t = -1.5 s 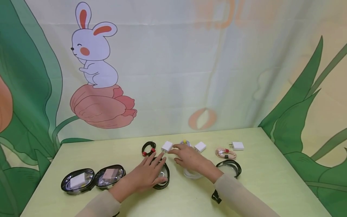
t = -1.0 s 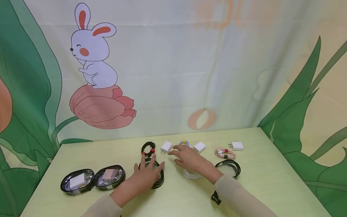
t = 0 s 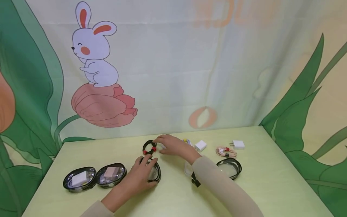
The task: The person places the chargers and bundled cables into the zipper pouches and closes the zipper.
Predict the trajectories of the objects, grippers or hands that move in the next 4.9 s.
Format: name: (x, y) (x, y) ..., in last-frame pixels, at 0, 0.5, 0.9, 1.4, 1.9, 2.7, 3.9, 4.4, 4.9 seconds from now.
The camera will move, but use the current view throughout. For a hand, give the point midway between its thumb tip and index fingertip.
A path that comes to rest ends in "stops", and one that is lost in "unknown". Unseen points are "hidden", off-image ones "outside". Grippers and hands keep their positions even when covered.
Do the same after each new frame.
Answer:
coiled black cable with red ends: (150, 148) (149, 149) (149, 149) (149, 148) (150, 146) (156, 153) (156, 163) (154, 166) (153, 169)
left hand: (156, 163) (155, 164) (154, 163) (154, 163) (154, 164) (154, 163) (149, 164) stops
right hand: (154, 142) (147, 143) (147, 143) (148, 144) (149, 142) (153, 149) (153, 159) (150, 161) (150, 158)

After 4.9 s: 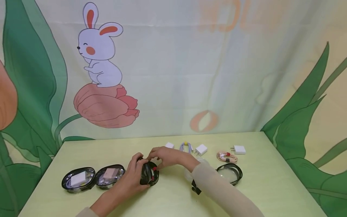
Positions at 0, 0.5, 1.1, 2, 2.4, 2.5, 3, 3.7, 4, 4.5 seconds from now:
white charger: (169, 146) (169, 146) (168, 149) (167, 150) (168, 150) (167, 151) (163, 150) (154, 158) (152, 161) (149, 167)
left hand: (148, 166) (150, 166) (149, 165) (151, 163) (151, 162) (151, 162) (151, 159) stops
right hand: (150, 160) (152, 160) (164, 145) (163, 146) (164, 146) (164, 146) (160, 146) (152, 153) (149, 156) (151, 153)

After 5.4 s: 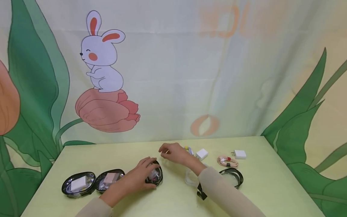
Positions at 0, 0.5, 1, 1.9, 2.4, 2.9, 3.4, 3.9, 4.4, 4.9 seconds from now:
black-rimmed clear zipper pouch: (151, 174) (150, 174) (148, 173) stops
white charger: (153, 174) (151, 172) (150, 173) (146, 174) (147, 174) hidden hidden hidden hidden hidden
left hand: (156, 169) (148, 168) (149, 166) (142, 174) (145, 173) (148, 170) (149, 169) (145, 169) (147, 168) (149, 171)
right hand: (158, 149) (158, 152) (158, 152) (152, 160) (153, 161) (158, 163) (158, 168) (155, 160) (158, 163) (158, 164)

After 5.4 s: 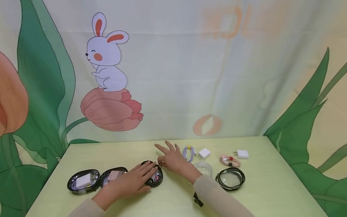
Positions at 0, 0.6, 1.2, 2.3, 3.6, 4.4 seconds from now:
white-rimmed clear zipper pouch: (201, 172) (201, 172) (201, 172) (201, 172) (198, 175) (188, 177)
left hand: (153, 170) (153, 166) (151, 166) (153, 166) (186, 170) (188, 171)
right hand: (158, 159) (163, 166) (160, 167) (168, 162) (194, 149) (191, 148)

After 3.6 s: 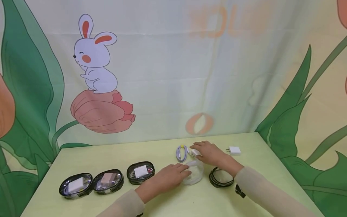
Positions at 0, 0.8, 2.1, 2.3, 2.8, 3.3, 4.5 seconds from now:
white-rimmed clear zipper pouch: (192, 172) (182, 175) (176, 172) (175, 172) (174, 172) (174, 171) (172, 169)
coiled lavender cable with yellow tie: (182, 153) (182, 153) (179, 153) (177, 152) (177, 152) (177, 152) (178, 162)
left hand: (181, 169) (183, 169) (176, 163) (176, 164) (175, 164) (175, 165) (171, 162)
right hand: (188, 147) (185, 147) (175, 149) (172, 148) (173, 148) (173, 148) (175, 157)

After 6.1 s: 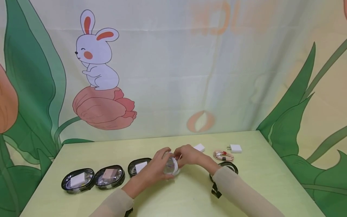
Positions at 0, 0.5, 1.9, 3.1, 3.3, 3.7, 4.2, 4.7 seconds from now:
white charger: (199, 148) (199, 148) (198, 149) (198, 148) (197, 147) (195, 148) (188, 152) (180, 155)
right hand: (171, 156) (172, 154) (190, 145) (190, 144) (191, 143) (188, 145) (182, 149) (174, 152)

